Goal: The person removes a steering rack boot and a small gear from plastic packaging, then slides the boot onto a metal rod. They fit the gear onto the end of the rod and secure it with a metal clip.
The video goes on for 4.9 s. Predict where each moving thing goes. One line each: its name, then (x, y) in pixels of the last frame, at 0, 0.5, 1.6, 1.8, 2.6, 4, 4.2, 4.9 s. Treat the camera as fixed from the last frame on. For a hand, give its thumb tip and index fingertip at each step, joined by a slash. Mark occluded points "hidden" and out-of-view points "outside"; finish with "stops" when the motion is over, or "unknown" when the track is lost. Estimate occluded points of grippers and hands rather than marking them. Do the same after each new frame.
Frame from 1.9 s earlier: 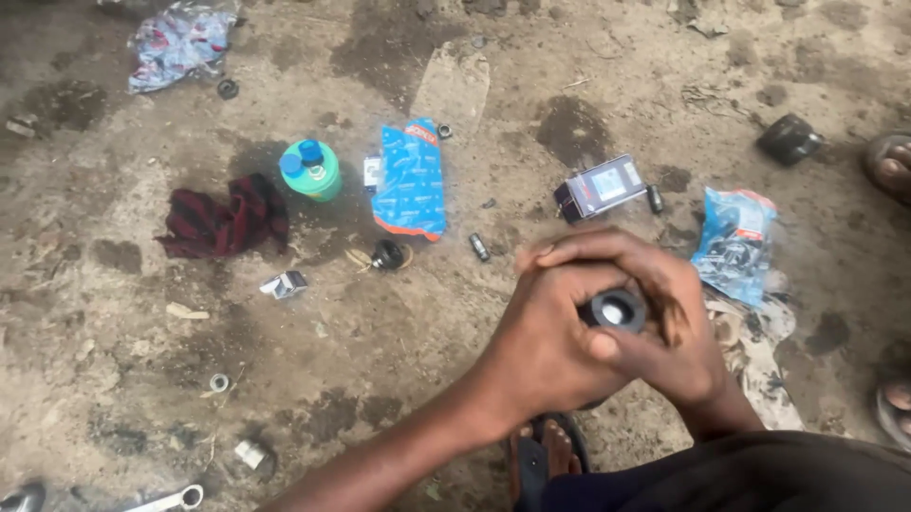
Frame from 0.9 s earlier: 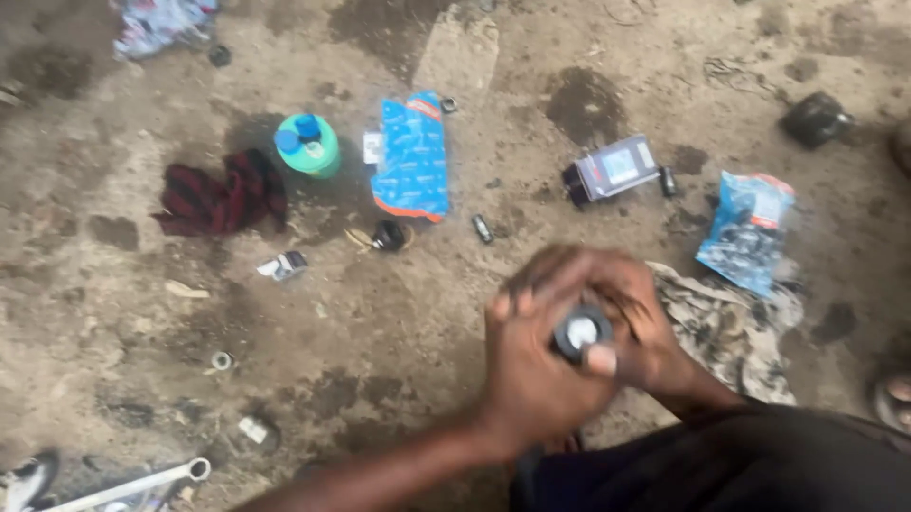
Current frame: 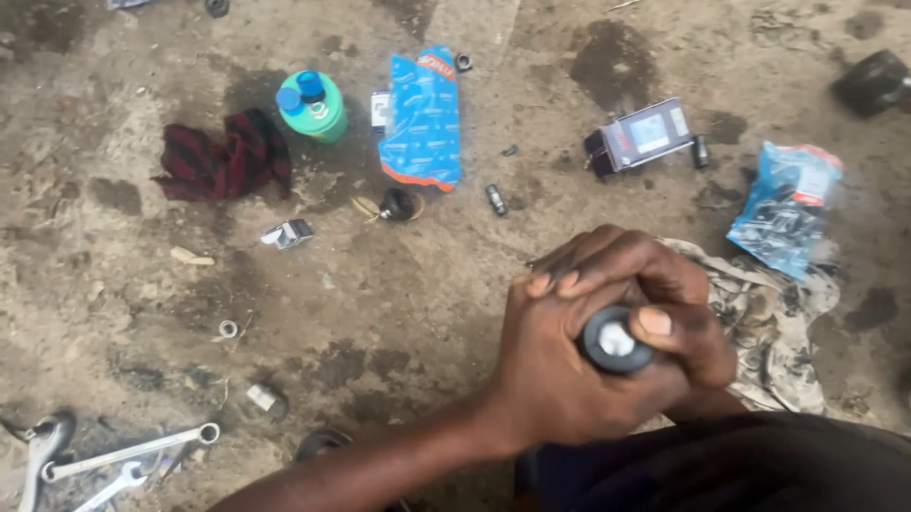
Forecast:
metal rod with ball end: (615, 340) (604, 382) (577, 359) (600, 323) (560, 332) (608, 370) (614, 391) (578, 391)
black ribbed rubber boot: (615, 341) (601, 387) (576, 364) (593, 330) (552, 346) (594, 382) (604, 400) (568, 399)
left hand: (673, 362)/(676, 311) (643, 408)/(638, 351) (630, 436)/(617, 330) (646, 411)/(630, 319) (589, 374)/(579, 318) (624, 415)/(585, 328) (655, 447)/(610, 351) (600, 452)/(582, 359)
right hand: (637, 319)/(569, 293) (646, 370)/(552, 339) (850, 176)/(819, 164) (883, 71)/(848, 84) (589, 386)/(532, 360) (562, 409)/(516, 352) (648, 412)/(582, 377) (567, 408)/(527, 355)

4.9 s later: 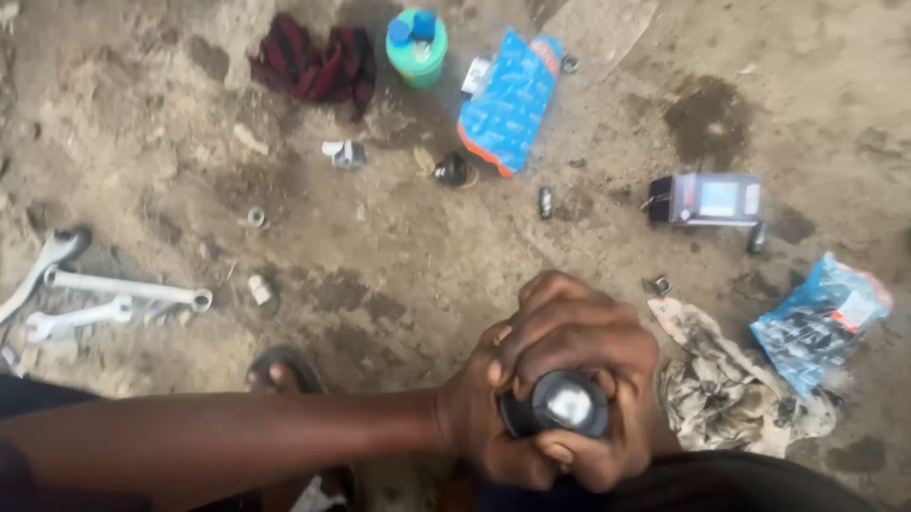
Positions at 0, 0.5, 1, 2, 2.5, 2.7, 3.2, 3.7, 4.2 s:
metal rod with ball end: (568, 404) (583, 392) (550, 330) (736, 270) (628, 215) (545, 207) (561, 87) (474, 53) (419, 137)
black ribbed rubber boot: (555, 407) (569, 399) (529, 359) outside (805, 136) (626, 141) (566, 89) (467, 55) (419, 137)
empty blue plastic packet: (510, 102) (510, 102) (510, 102) (508, 122) (501, 247) (444, 205) stops
left hand: (564, 470)/(584, 378) (593, 458)/(594, 344) (544, 399)/(568, 327) (530, 160)/(543, 109) (471, 256)/(479, 223) (428, 202)/(428, 185) (613, 110)/(610, 38) (538, 67)/(525, 24) (467, 155)/(480, 116)
right hand: (552, 413)/(533, 348) (598, 462)/(549, 408) (533, 370)/(511, 320) (704, 235)/(638, 303) (599, 188)/(559, 256) (549, 181)/(517, 237) (462, 190)/(480, 153) (392, 50)/outside (348, 120)/(380, 73)

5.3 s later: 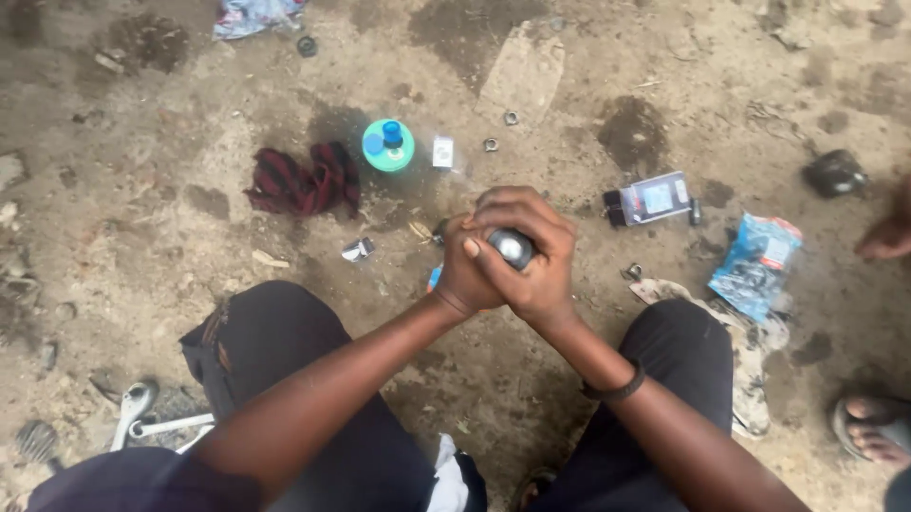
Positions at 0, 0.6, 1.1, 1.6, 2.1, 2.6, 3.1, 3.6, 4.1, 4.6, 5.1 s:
metal rod with ball end: (508, 249) (496, 278) (468, 276) (488, 271) (493, 269) (523, 275) (522, 258) (529, 262) (483, 293) (472, 363) (492, 384)
black ribbed rubber boot: (508, 249) (497, 278) (468, 276) (488, 271) (493, 269) (509, 251) (509, 253) (502, 299) (484, 341) (490, 399) (507, 412)
blue and clear plastic boot packet: (756, 266) (756, 266) (756, 266) (756, 266) (756, 266) (756, 266) (756, 266) (756, 266) (756, 266) (754, 264) (718, 258)
left hand: (534, 251)/(528, 235) (526, 283)/(528, 259) (503, 263)/(500, 242) (518, 264)/(511, 237) (519, 265)/(513, 245) (481, 247)/(477, 228) (496, 253)/(497, 242) (505, 297)/(500, 261) (503, 305)/(501, 277) (478, 327)/(479, 295) (503, 366)/(526, 352)
right hand: (472, 242)/(476, 223) (463, 267)/(466, 247) (473, 233)/(449, 249) (493, 231)/(468, 244) (501, 244)/(476, 247) (497, 240)/(485, 241) (516, 240)/(499, 257) (531, 229)/(515, 272) (525, 284)/(532, 263) (734, 264)/(816, 255) (735, 312)/(768, 284)

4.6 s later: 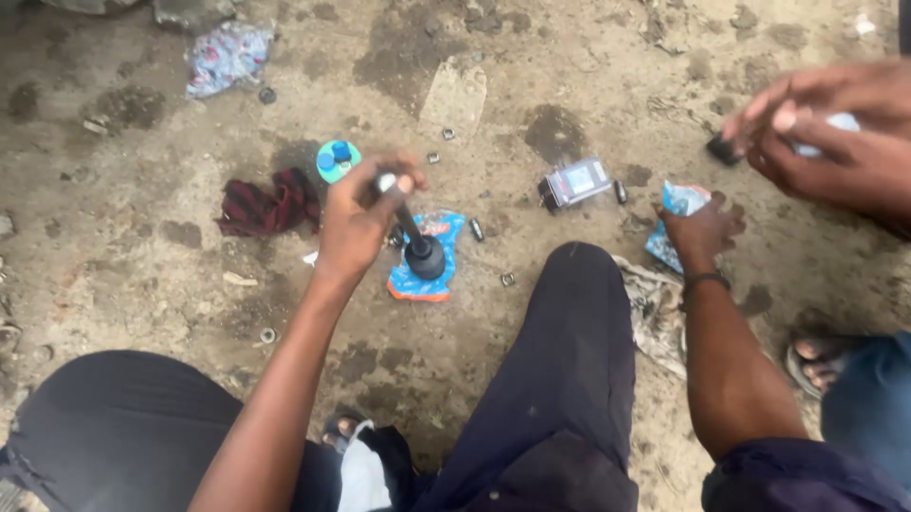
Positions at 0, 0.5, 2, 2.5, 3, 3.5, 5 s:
metal rod with ball end: (406, 220) (419, 218) (342, 309) (371, 314) (403, 320) (382, 262) (404, 340)
black ribbed rubber boot: (424, 256) (435, 246) hidden hidden (391, 294) (406, 292) hidden
blue and clear plastic boot packet: (679, 220) (634, 187) (389, 86) (364, 153) (393, 115) (414, 151) (365, 230)
left hand: (408, 181)/(407, 152) (428, 200)/(445, 183) (386, 316)/(387, 301) (382, 253)/(392, 250) (397, 359)/(420, 336) (360, 211)/(355, 188) (247, 276)/(235, 249)
right hand: (655, 208)/(719, 191) (643, 206)/(661, 173) (374, 113)/(408, 54) (366, 194)/(393, 124) (398, 160)/(444, 79) (425, 167)/(441, 127) (340, 248)/(330, 208)

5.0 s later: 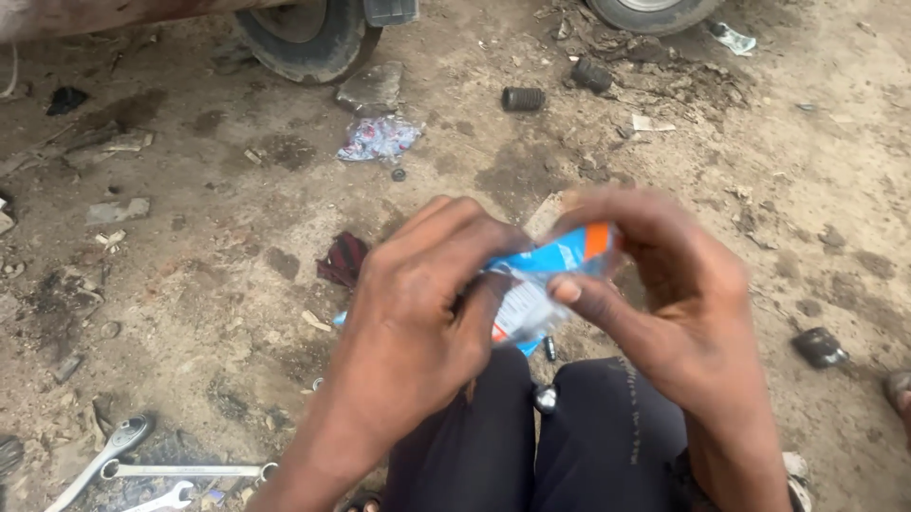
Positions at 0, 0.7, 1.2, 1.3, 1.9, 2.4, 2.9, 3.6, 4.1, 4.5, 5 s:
blue and clear plastic boot packet: (538, 282) (431, 448) (561, 485) (508, 389) (467, 219) (492, 227) (466, 182) (460, 234) (466, 217) (474, 221) (460, 233)
right hand: (581, 273)/(585, 238) (749, 411)/(755, 375) (785, 387)/(774, 344) (741, 372)/(731, 330) (456, 175)/(463, 176) (478, 169)/(480, 170) (478, 164)/(494, 170) (477, 195)/(476, 194) (481, 210)/(486, 203) (481, 222)/(485, 210) (478, 214)/(479, 221)

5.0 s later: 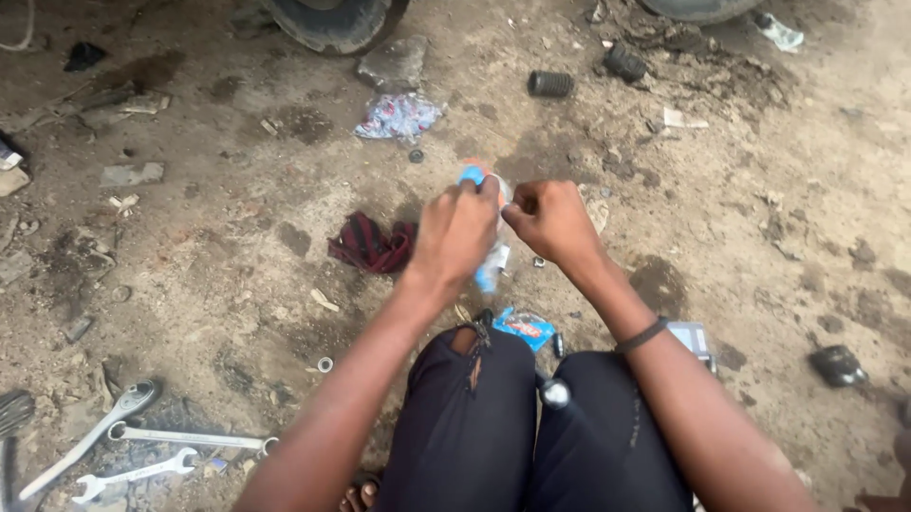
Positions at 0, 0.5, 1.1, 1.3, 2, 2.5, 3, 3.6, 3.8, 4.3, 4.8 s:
blue and clear plastic boot packet: (491, 228) (488, 237) (499, 224) (489, 229) (501, 186) (481, 219) (475, 218) (494, 214) (469, 201) (328, 389) (328, 389)
black ribbed rubber boot: hidden (488, 240) (503, 244) (496, 232) (514, 194) (498, 221) (485, 217) (514, 205) (506, 186) (496, 241) (486, 337)
left hand: (485, 203)/(481, 191) (479, 209)/(454, 205) (485, 222)/(477, 201) (464, 224)/(457, 192) (508, 217)/(504, 212) (439, 244)/(450, 199) (453, 194)/(461, 185) (458, 163)/(463, 153) (439, 181)/(456, 190) (377, 273)/(322, 224) (499, 377)/(470, 271)
right hand: (510, 210)/(510, 217) (503, 219)/(515, 217) (529, 226)/(530, 224) (534, 214)/(537, 209) (519, 214)/(539, 181) (544, 230)/(524, 210) (486, 222)/(500, 178) (495, 227)/(506, 193) (493, 232)/(504, 210) (515, 261)/(530, 248) (549, 428)/(569, 304)

